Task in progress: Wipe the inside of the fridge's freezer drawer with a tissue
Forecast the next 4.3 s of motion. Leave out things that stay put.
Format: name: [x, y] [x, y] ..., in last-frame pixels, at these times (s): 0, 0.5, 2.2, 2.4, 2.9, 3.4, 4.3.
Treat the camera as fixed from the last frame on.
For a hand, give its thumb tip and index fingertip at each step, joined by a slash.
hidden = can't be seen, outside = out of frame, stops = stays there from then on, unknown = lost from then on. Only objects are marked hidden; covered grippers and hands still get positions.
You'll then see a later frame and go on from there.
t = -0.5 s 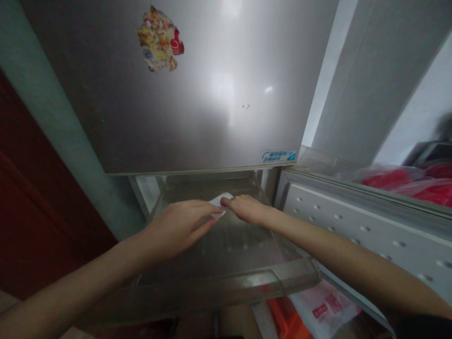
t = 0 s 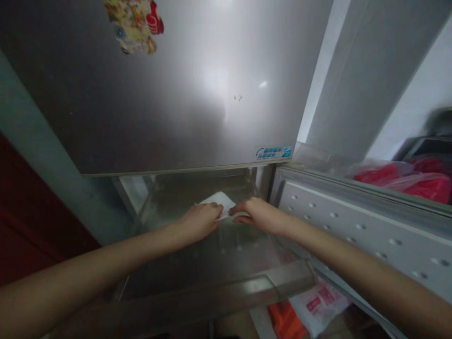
white tissue: [218, 205] [222, 212] [234, 183] [236, 194] [243, 246] [232, 182] [244, 224]
left hand: [217, 220]/[219, 219] [218, 222]/[225, 218] [221, 190]/[236, 187] [221, 203]/[239, 199] [225, 251]/[243, 261] [222, 188]/[236, 187] [229, 231]/[246, 240]
right hand: [236, 220]/[229, 218] [287, 280]/[274, 261] unknown

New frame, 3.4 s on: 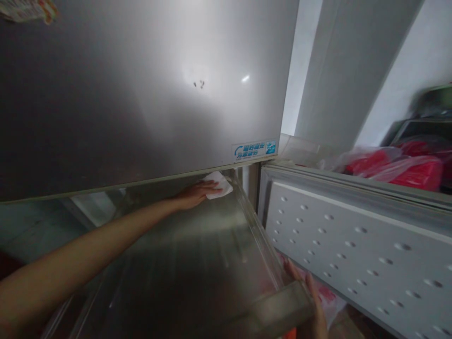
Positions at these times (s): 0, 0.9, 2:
white tissue: [218, 186] [230, 235] [247, 270]
left hand: [207, 194]/[222, 191] [213, 247]/[234, 255] [238, 302]/[261, 295]
right hand: [277, 317]/[298, 268] [263, 328]/[296, 283] [277, 321]/[291, 277]

